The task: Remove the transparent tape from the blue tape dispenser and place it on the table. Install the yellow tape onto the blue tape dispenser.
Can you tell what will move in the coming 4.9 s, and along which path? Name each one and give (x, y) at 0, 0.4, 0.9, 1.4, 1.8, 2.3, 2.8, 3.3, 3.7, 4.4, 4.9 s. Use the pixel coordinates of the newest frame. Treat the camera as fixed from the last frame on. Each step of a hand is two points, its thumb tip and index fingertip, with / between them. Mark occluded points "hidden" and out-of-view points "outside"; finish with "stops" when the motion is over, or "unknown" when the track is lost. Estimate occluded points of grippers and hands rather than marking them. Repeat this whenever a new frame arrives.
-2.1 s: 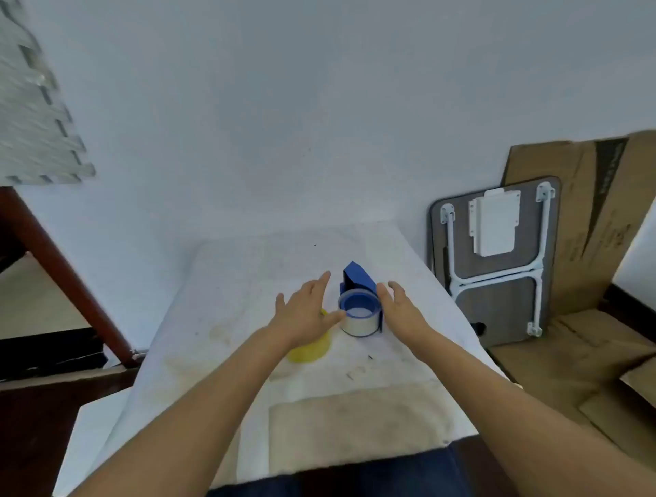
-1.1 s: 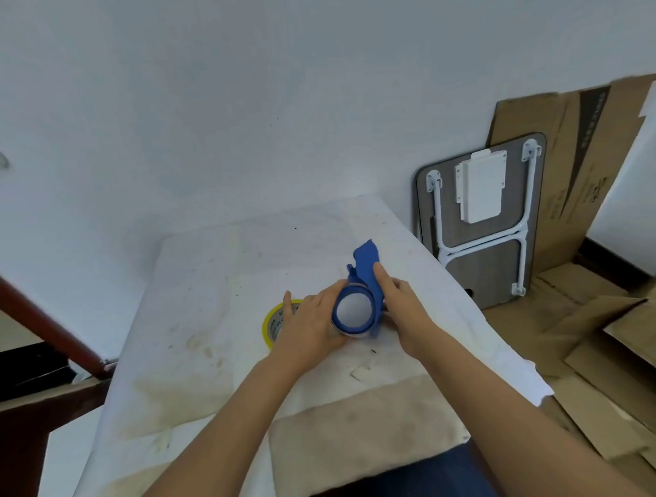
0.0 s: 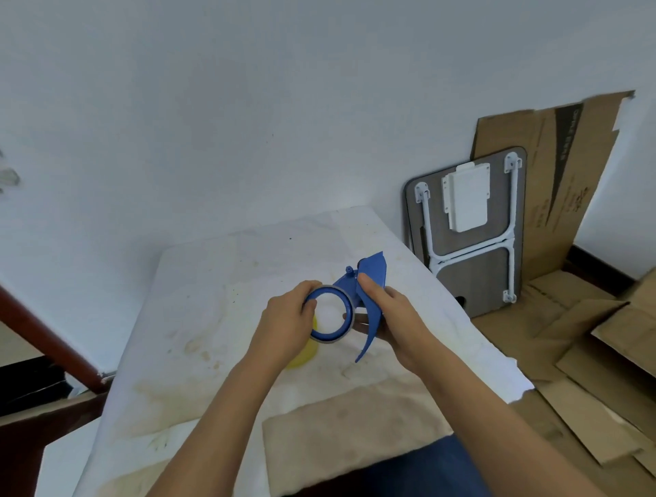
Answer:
blue tape dispenser: (359, 296) (355, 290) (356, 294) (355, 275) (338, 274) (358, 295) (364, 317) (362, 326) (368, 323) stops
transparent tape roll: (328, 314) (321, 305) (325, 309) (252, 278) (236, 289) stops
yellow tape roll: (304, 346) (304, 346) (304, 346) (304, 346) (304, 346) (304, 346) (293, 330) (292, 305) (330, 318) (344, 331) (343, 338)
left hand: (309, 298)/(324, 288) (306, 292)/(319, 281) (302, 290)/(319, 281) (231, 286)/(243, 279) (219, 299)/(222, 294) (268, 298)/(253, 268) (313, 350)/(280, 291) (308, 339)/(276, 270) (344, 353)/(310, 279) (358, 361)/(333, 286) (360, 363)/(335, 292)
right hand: (357, 277)/(354, 292) (358, 274)/(352, 289) (359, 280)/(356, 291) (352, 251)/(357, 267) (332, 250)/(341, 265) (354, 268)/(359, 283) (362, 285)/(370, 301) (367, 291)/(377, 305) (361, 302)/(381, 293) (366, 305)/(372, 293) (369, 307)/(374, 291)

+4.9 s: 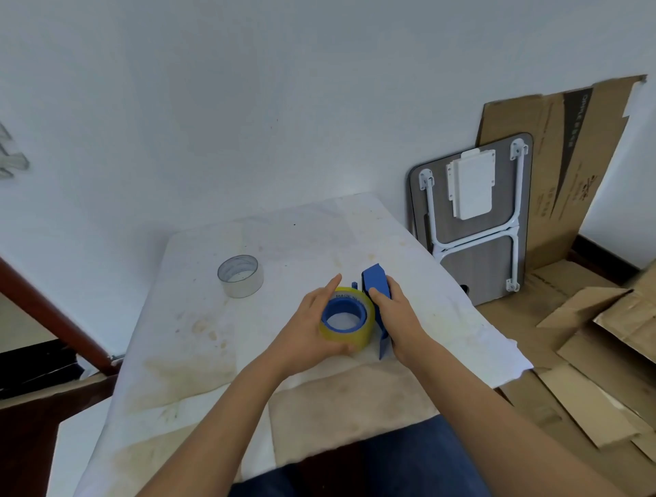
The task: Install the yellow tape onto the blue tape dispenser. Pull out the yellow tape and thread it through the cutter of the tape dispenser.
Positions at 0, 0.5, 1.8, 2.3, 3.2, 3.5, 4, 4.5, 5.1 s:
blue tape dispenser: (371, 303) (365, 296) (354, 261) (352, 264) (322, 252) (315, 249) (316, 253) (319, 252) (314, 259)
yellow tape roll: (346, 320) (345, 325) (345, 301) (351, 305) (327, 288) (322, 286) (322, 294) (325, 295) (325, 301)
left hand: (363, 342)/(339, 274) (360, 349)/(333, 287) (344, 292)/(352, 290) (357, 315)/(360, 289) (342, 291)/(333, 273) (336, 284)/(324, 266) (332, 291)/(325, 270) (330, 294)/(334, 279) (327, 292)/(306, 268)
right hand: (372, 289)/(377, 275) (350, 310)/(381, 276) (369, 275)/(360, 261) (377, 277)/(361, 268) (339, 272)/(340, 277) (339, 265)/(338, 267) (337, 256)/(337, 260) (334, 242)/(338, 244) (327, 242)/(330, 246)

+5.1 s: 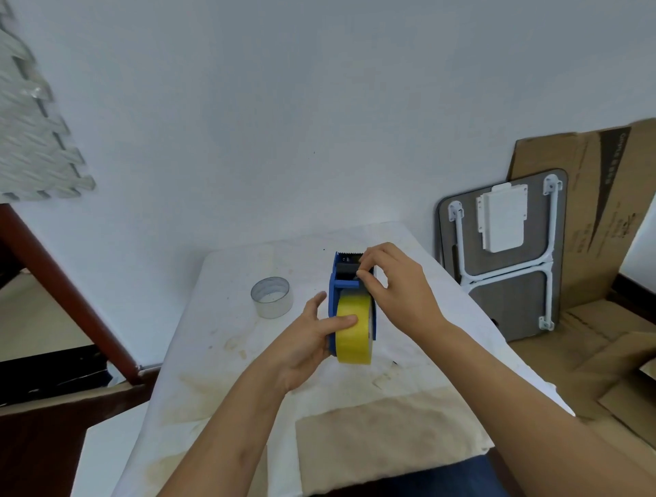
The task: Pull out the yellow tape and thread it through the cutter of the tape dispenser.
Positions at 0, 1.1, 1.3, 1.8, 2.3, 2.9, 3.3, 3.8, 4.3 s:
blue tape dispenser: (347, 286) (354, 305) (355, 309) (347, 316) (356, 313) (357, 322) (356, 322) (363, 324) (363, 326)
yellow tape roll: (354, 328) (354, 350) (352, 356) (343, 362) (352, 359) (358, 363) (353, 365) (362, 366) (360, 367)
left hand: (361, 320)/(338, 294) (378, 338)/(363, 295) (376, 338)/(367, 308) (368, 342)/(357, 308) (378, 343)/(363, 304) (379, 365)/(355, 305) (374, 364)/(350, 308) (379, 357)/(353, 305) (376, 363)/(361, 307)
right hand: (362, 270)/(364, 274) (368, 270)/(367, 274) (371, 274)/(367, 281) (364, 295)/(364, 288) (366, 290)/(364, 291) (369, 279)/(368, 282) (370, 278)/(368, 282) (380, 266)/(379, 270) (387, 276)/(374, 279)

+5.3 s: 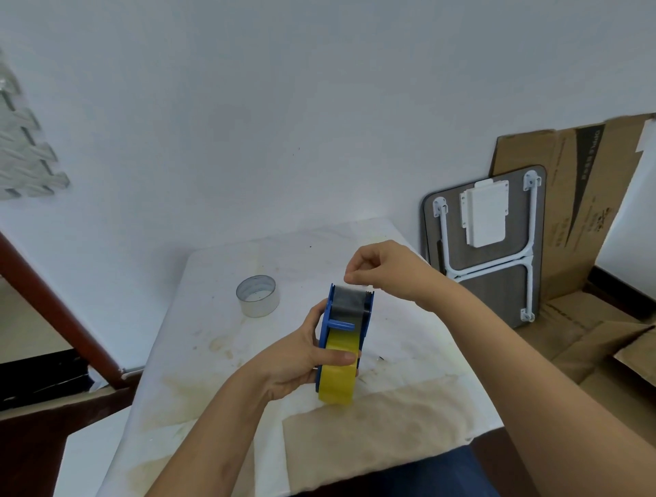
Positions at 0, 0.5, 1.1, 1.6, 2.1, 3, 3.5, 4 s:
blue tape dispenser: (343, 327) (342, 322) (339, 327) (335, 335) (335, 316) (350, 306) (339, 313) (341, 318)
yellow tape roll: (339, 367) (338, 364) (335, 369) (329, 369) (333, 356) (336, 344) (326, 356) (336, 360)
left hand: (355, 359)/(341, 303) (352, 358)/(341, 304) (347, 368)/(339, 306) (342, 370)/(336, 303) (338, 353)/(340, 294) (331, 323)/(355, 288) (319, 325)/(345, 297) (333, 315)/(338, 291)
right hand: (347, 277)/(347, 277) (346, 262)/(345, 268) (348, 263)/(347, 270) (347, 274)/(345, 278) (337, 279)/(332, 279) (347, 264)/(349, 259) (339, 279)/(321, 280) (338, 288)/(319, 308)

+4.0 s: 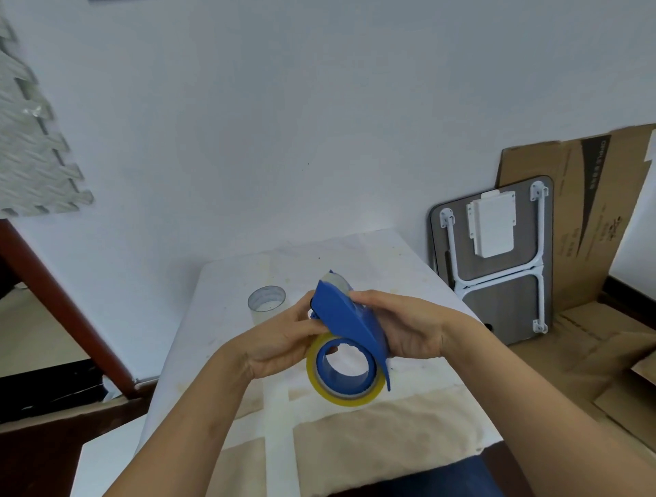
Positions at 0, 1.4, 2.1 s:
blue tape dispenser: (350, 326) (367, 293) (353, 294)
yellow tape roll: (345, 368) hidden (400, 292)
left hand: (341, 323)/(347, 300) (338, 268)/(341, 267) (322, 314)/(332, 306)
right hand: (346, 297)/(328, 317) (371, 286)/(377, 269) (351, 303)/(355, 284)

